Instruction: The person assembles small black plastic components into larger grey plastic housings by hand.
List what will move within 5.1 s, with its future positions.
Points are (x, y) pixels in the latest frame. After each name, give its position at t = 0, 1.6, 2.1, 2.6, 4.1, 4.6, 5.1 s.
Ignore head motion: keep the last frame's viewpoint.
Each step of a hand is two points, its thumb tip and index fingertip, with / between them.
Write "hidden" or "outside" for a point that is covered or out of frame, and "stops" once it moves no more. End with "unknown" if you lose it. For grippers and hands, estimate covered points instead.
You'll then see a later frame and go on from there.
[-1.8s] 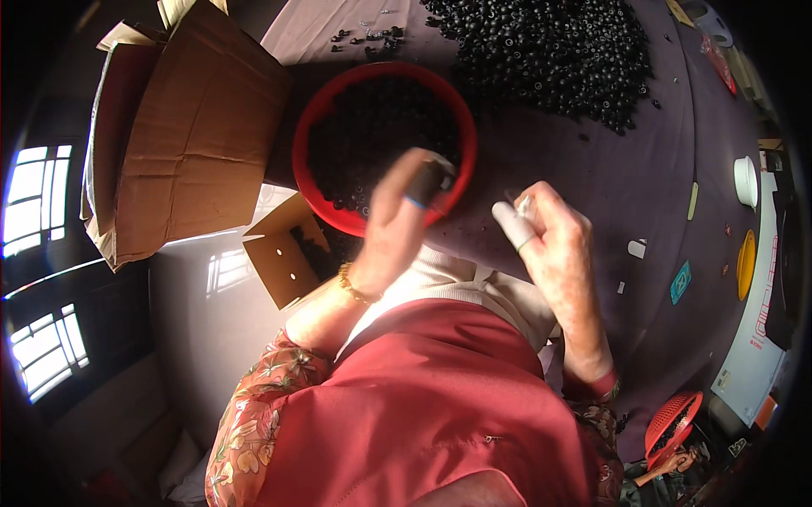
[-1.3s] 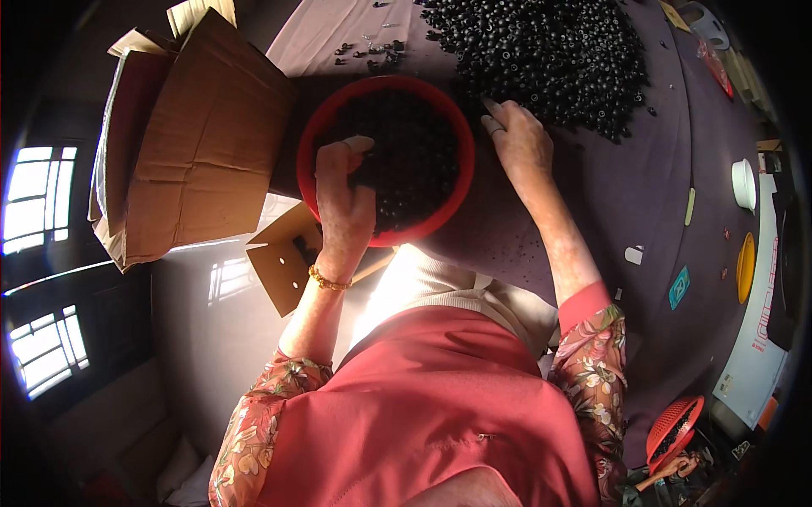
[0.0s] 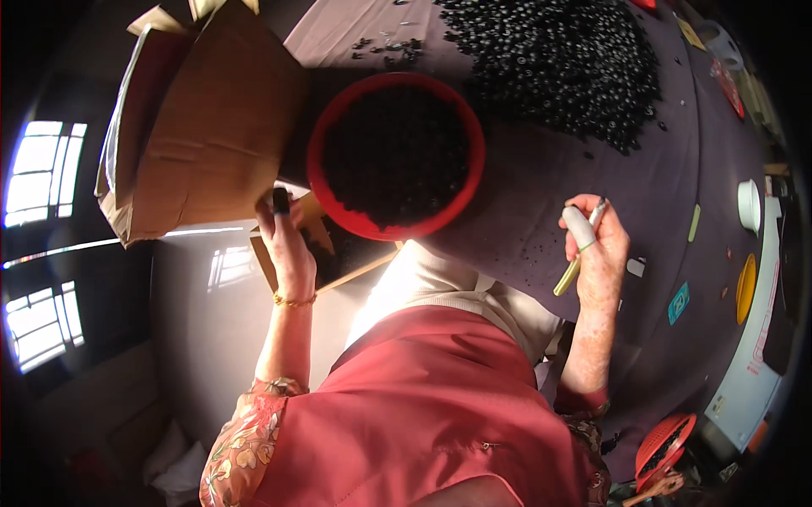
red plastic basin: (396, 156) (313, 273) (322, 276) (320, 281) (412, 175) stops
small yellow-handled knife: (581, 248) (545, 271) (551, 269) (553, 271) (559, 257) (559, 235) (556, 236)
batch of black plastic caps: (396, 155) (306, 276) (319, 255) (333, 248) (333, 248) hidden hidden
small black plastic cap: (567, 207) (534, 234) (541, 233) (544, 238) (541, 223) (537, 221) (528, 202)
left hand: (292, 198)/(292, 184) (308, 315)/(311, 299) (289, 273)/(305, 272) (278, 284)/(291, 282) (297, 221)/(298, 206) (525, 222)/(536, 213) (520, 194)/(531, 207)
right hand: (568, 210)/(569, 203) (539, 234)/(540, 222) (546, 233)/(546, 221) (551, 238)/(547, 227) (535, 233)/(537, 219) (531, 234)/(539, 217) (535, 203)/(535, 199)

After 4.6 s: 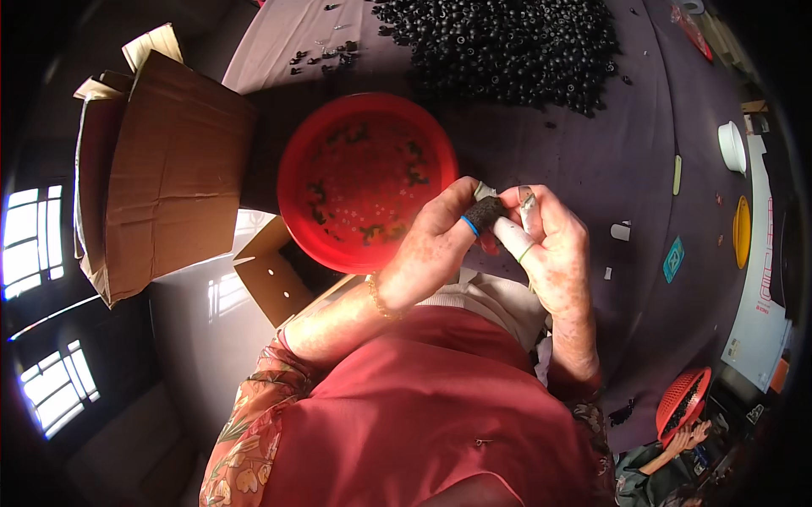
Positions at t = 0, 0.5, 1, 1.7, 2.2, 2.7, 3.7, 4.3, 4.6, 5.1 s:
small yellow-handled knife: (529, 218) (525, 219) (523, 215) (533, 206) (530, 211) (525, 213) (574, 213) (535, 164) (539, 177) (547, 204)
small black plastic cap: (502, 207) (490, 189) (490, 184) (510, 199) (505, 206) (501, 209) (495, 219) hidden hidden hidden
left hand: (489, 211)/(501, 199) (479, 182)/(495, 193) (475, 179)/(500, 185) (496, 177)/(519, 195) (496, 186)/(518, 200) (492, 187)/(513, 207) (484, 196)/(509, 232) (392, 194)/(399, 174) (421, 250)/(424, 215) (412, 246)/(416, 222)
right hand: (499, 221)/(504, 202) (497, 188)/(498, 183) (489, 196)/(497, 176) (494, 211)/(532, 209) (486, 219)/(533, 212) (484, 217)/(532, 215) (541, 214)/(553, 224) (517, 165)/(529, 167) (466, 117)/(470, 106) (466, 122)/(476, 117)

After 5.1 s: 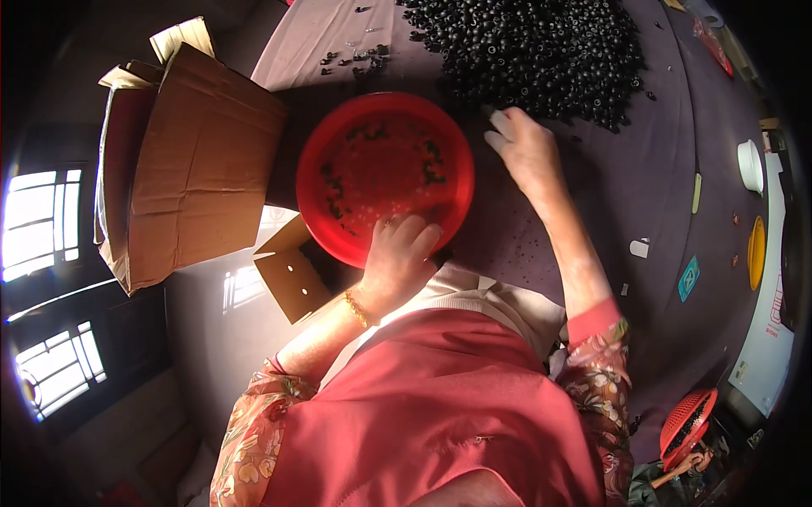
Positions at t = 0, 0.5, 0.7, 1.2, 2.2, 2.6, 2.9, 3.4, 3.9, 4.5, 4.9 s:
small yellow-handled knife: (567, 217) (574, 250) (581, 235) (558, 238) (552, 241) (545, 251) (584, 229) (570, 230) (543, 240) (539, 203) (537, 185)
small black plastic cap: hidden (543, 224) (543, 220) (539, 238) (532, 230) (534, 238) (527, 233) (522, 227) (494, 228) hidden hidden
left hand: (432, 252)/(437, 229) (538, 224)/(545, 221) (531, 219)/(543, 217) (519, 236)/(543, 221) (517, 230)/(536, 219) (520, 228)/(538, 230) (517, 213)/(529, 247) (505, 209)/(534, 224) (478, 211)/(497, 231) (390, 190)/(393, 171) (443, 186)/(456, 178)
right hand: (489, 131)/(499, 127) (548, 219)/(553, 221) (545, 231)/(561, 220) (513, 246)/(562, 240) (514, 240)/(560, 244) (509, 250)/(557, 255) (559, 226)/(568, 230) (541, 232)/(547, 222) (509, 218)/(514, 219) (482, 102)/(488, 102) (510, 144)/(510, 142)

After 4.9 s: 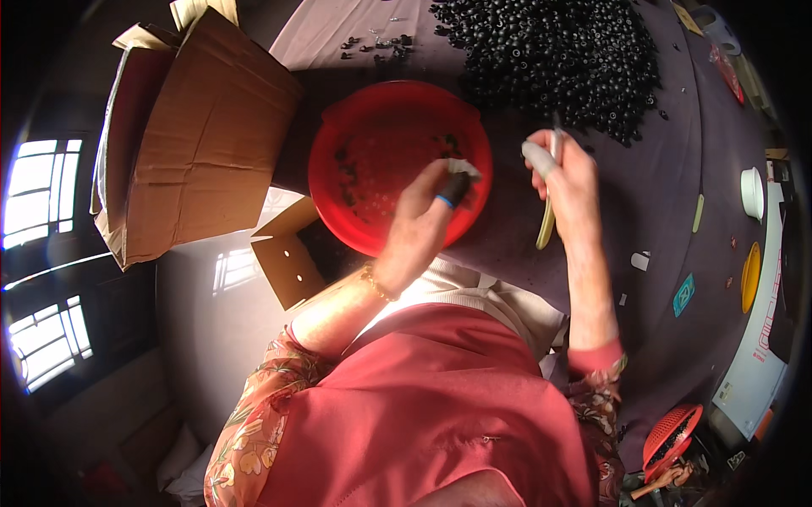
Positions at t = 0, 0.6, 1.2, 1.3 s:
small yellow-handled knife: (551, 190) (567, 246) (567, 238) (565, 238)
small black plastic cap: hidden (542, 214) (544, 231) (543, 231)
left hand: (460, 182)/(474, 175) (524, 213)/(539, 203) (532, 219)/(552, 219) (530, 221)/(551, 218)
right hand: (528, 147)/(528, 145) (536, 226)/(549, 209) (530, 241)/(565, 238) (527, 243)/(565, 239)

